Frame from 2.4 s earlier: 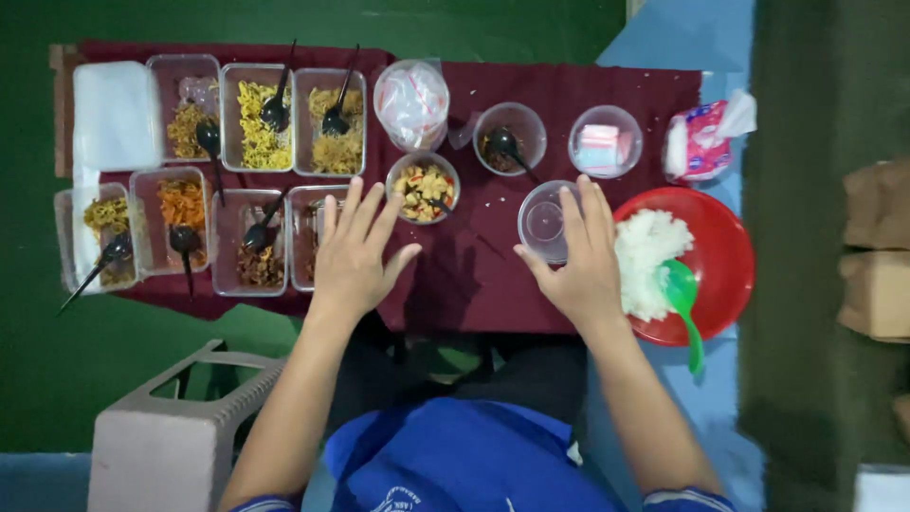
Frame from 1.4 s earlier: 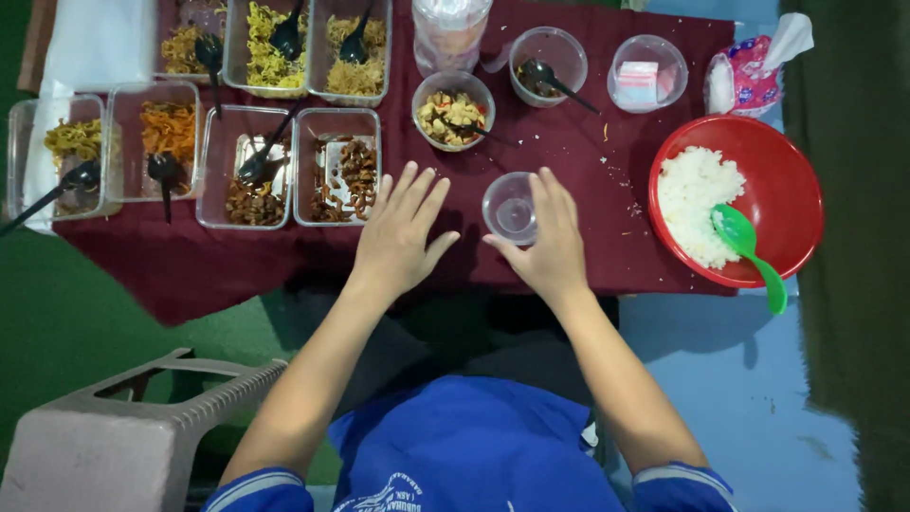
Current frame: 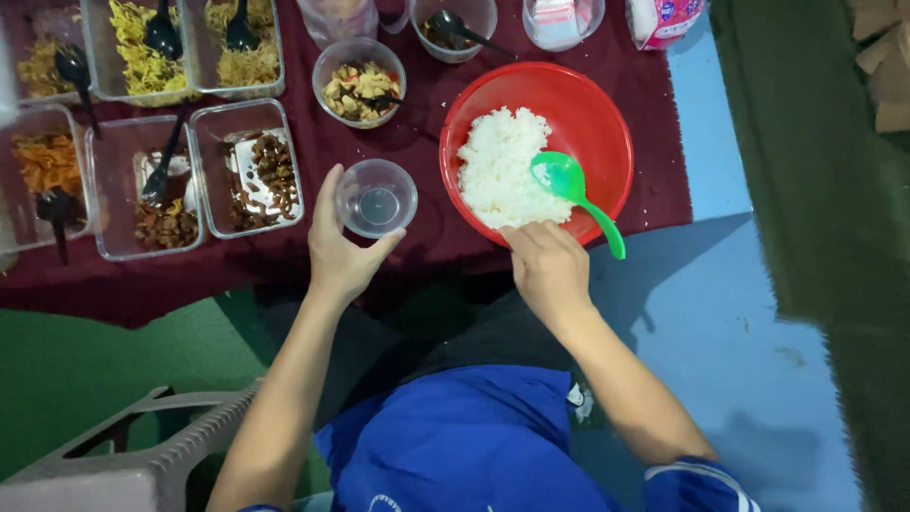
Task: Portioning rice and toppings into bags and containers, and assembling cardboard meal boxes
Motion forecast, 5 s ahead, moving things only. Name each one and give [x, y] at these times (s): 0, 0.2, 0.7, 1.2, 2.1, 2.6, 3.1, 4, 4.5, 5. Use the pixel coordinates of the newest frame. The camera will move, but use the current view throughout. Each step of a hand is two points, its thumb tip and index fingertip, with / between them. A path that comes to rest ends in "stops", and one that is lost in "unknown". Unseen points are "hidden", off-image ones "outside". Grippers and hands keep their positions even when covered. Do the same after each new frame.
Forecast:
small clear plastic cup: [375, 198] [378, 199] [407, 187] [452, 171] [486, 165] [467, 169] [437, 194] [407, 243] [412, 241] [401, 232]
green rice spoon: [572, 189] [568, 184] [577, 160] [547, 171] [555, 142] [518, 150] [487, 176] [441, 247] [445, 238] [444, 235]
left hand: [402, 233]/[334, 166] [408, 232]/[335, 161] [442, 229]/[381, 146] [481, 213]/[425, 137] [512, 206]/[469, 125] [489, 205]/[445, 123] [464, 234]/[406, 149] [348, 210]/[413, 203] [356, 211]/[421, 210] [350, 206]/[414, 205]
right hand: [514, 241]/[504, 235] [548, 217]/[564, 199] [603, 184]/[616, 181] [568, 193]/[565, 191] [585, 172]/[581, 152] [569, 189]/[565, 188] [535, 208]/[532, 199] [483, 257]/[473, 246] [490, 250]/[480, 236] [482, 249]/[478, 236]

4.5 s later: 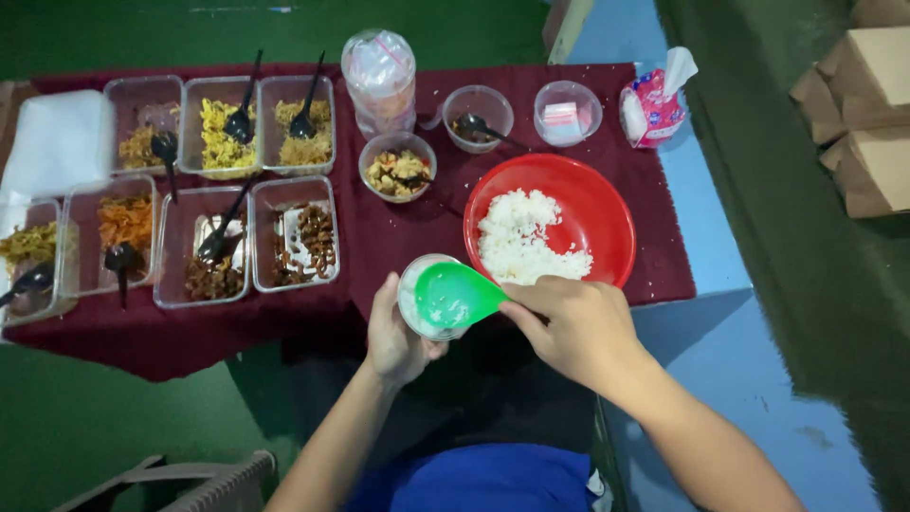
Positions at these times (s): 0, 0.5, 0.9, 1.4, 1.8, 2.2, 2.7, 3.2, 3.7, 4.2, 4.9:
small clear plastic cup: [435, 297] [425, 289] [428, 300] [422, 299] [426, 306] [426, 307] [426, 302] [427, 298] [443, 277] stops
green rice spoon: [466, 296] [461, 294] [449, 288] [438, 305] [437, 312] [441, 314] [557, 223] [563, 217] [553, 236] [554, 241] [485, 252]
left hand: [388, 268]/[445, 270] [382, 264]/[438, 267] [385, 272]/[446, 275] [376, 279]/[431, 279] [383, 283]/[437, 277] [383, 282]/[439, 277] [379, 277]/[439, 278] [384, 275]/[441, 268] [395, 260]/[449, 253] [396, 257]/[452, 251] [402, 259]/[444, 254]
right hand: [508, 305]/[499, 294] [499, 306]/[496, 294] [490, 300]/[483, 288] [475, 313]/[472, 302] [473, 320]/[471, 309] [477, 323]/[475, 310] [592, 249]/[588, 236] [595, 242]/[587, 224] [578, 256]/[571, 243] [580, 258]/[572, 249] [525, 277]/[510, 259]

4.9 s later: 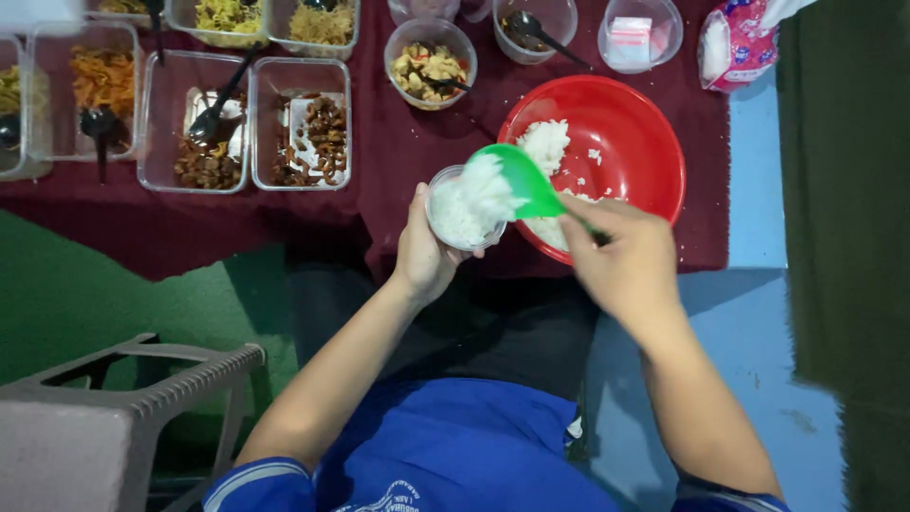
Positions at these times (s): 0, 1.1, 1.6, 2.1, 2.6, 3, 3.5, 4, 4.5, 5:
small clear plastic cup: [465, 208] [452, 213] [449, 220] [447, 222] [446, 217] [449, 226] [451, 227] [446, 236] [444, 245] [443, 252]
green rice spoon: [525, 186] [475, 224] [468, 231] [474, 234] [483, 232] [477, 232] [474, 234] [469, 248] [462, 253] [459, 259]
left hand: [427, 180]/[473, 181] [409, 191]/[445, 190] [404, 180]/[455, 200] [402, 193]/[453, 197] [398, 183]/[461, 199] [402, 187]/[469, 205] [404, 187]/[470, 201] [400, 203]/[458, 221] [401, 207]/[459, 218] [404, 218]/[461, 230]
right hand: [565, 221]/[553, 198] [519, 250]/[512, 236] [512, 254]/[501, 241] [514, 255]/[509, 243] [526, 257]/[521, 241] [520, 261]/[521, 245] [514, 257]/[512, 244] [509, 269]/[505, 253] [509, 273]/[500, 262] [504, 278]/[498, 266]

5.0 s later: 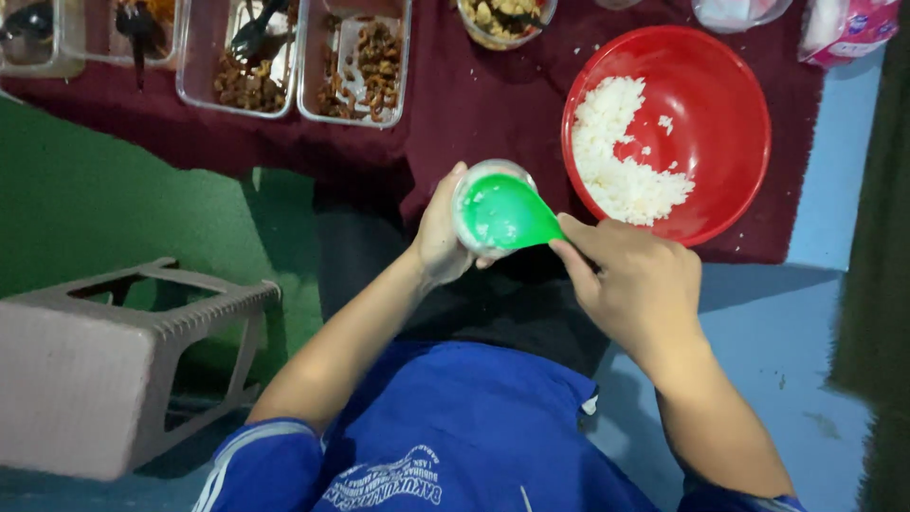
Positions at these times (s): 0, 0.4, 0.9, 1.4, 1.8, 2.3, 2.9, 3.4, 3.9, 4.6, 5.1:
small clear plastic cup: [495, 208] [494, 216] [493, 210] [488, 215] [488, 216] [478, 210] [528, 174] [530, 174] [518, 170] [504, 163] [504, 173]
green rice spoon: [518, 216] [515, 220] [516, 220] [521, 216] [513, 226] [642, 162] [663, 114] [656, 147] [682, 143] [681, 140] [549, 170]
left hand: [459, 166]/[516, 186] [462, 168]/[517, 195] [455, 173]/[510, 180] [457, 178]/[508, 197] [450, 178]/[498, 200] [437, 165]/[503, 183] [482, 130]/[556, 139] [485, 124]/[562, 137] [470, 127]/[536, 151] [456, 124]/[519, 147] [460, 135]/[516, 150]
right hand: [564, 241]/[558, 228] [555, 246]/[549, 234] [559, 247]/[558, 231] [563, 243]/[561, 228] [556, 249]/[552, 235] [673, 210]/[673, 196] [678, 156]/[684, 134] [690, 178]/[679, 161] [707, 178]/[701, 159] [706, 185]/[702, 160] [600, 206]/[590, 195]

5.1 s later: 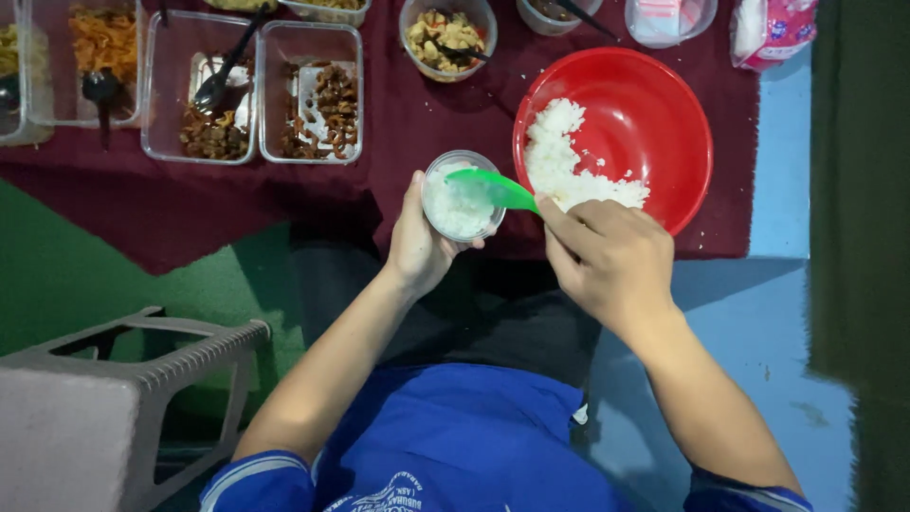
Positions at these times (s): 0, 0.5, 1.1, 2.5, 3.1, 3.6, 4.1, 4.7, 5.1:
small clear plastic cup: [464, 196] [455, 207] [464, 214] [440, 216] [434, 223] [436, 225] [440, 220] [449, 229] [449, 229]
green rice spoon: [502, 191] [507, 196] [489, 219] [454, 237] [455, 229] [449, 234] [453, 233] [462, 232] [464, 233]
left hand: [417, 165]/[474, 174] [417, 174]/[467, 175] [419, 189]/[453, 171] [401, 197]/[436, 181] [393, 203]/[430, 187] [386, 206]/[439, 188] [391, 197]/[441, 195] [409, 196]/[450, 184] [408, 200]/[446, 179]
right hand: [554, 221]/[543, 211] [559, 229]/[554, 219] [536, 251]/[528, 234] [501, 271]/[484, 264] [496, 257]/[485, 249] [498, 266]/[489, 245] [498, 267]/[493, 245] [505, 254]/[495, 244] [511, 255]/[503, 242]

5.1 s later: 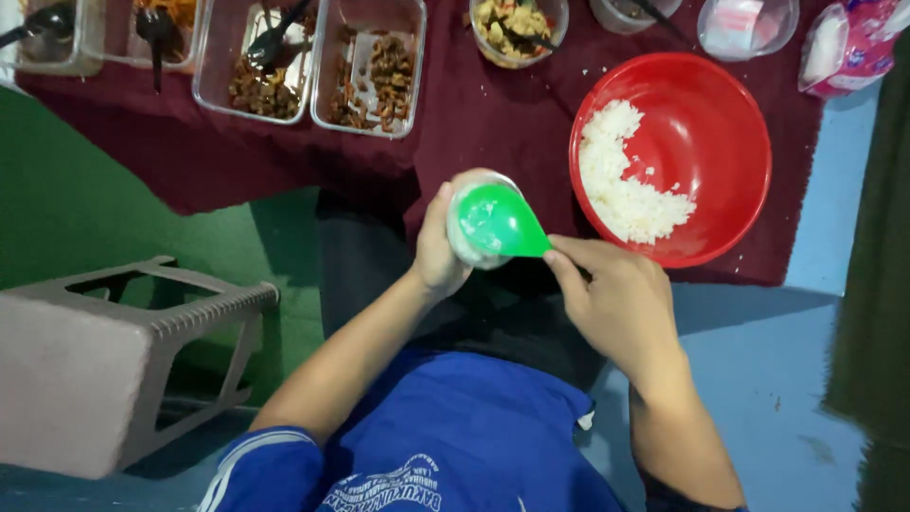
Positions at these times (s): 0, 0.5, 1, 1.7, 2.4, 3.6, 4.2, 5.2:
small clear plastic cup: [486, 220] [485, 223] [486, 226] [492, 240] [496, 244] [496, 242] [487, 220] [482, 217]
green rice spoon: [508, 226] [504, 234] [507, 241] [505, 256] [508, 254] [508, 249] [527, 237] [498, 220]
left hand: [450, 185]/[491, 169] [446, 192]/[498, 184] [449, 189]/[495, 173] [465, 194]/[511, 203] [475, 193]/[526, 202] [474, 197]/[517, 197] [453, 193]/[488, 169] [439, 188]/[479, 166]
right hand: [554, 255]/[545, 241] [554, 261]/[543, 247] [560, 262]/[550, 252] [558, 274]/[549, 270] [551, 279]/[542, 261] [550, 272]/[544, 258] [564, 272]/[556, 263] [534, 257]/[532, 248]

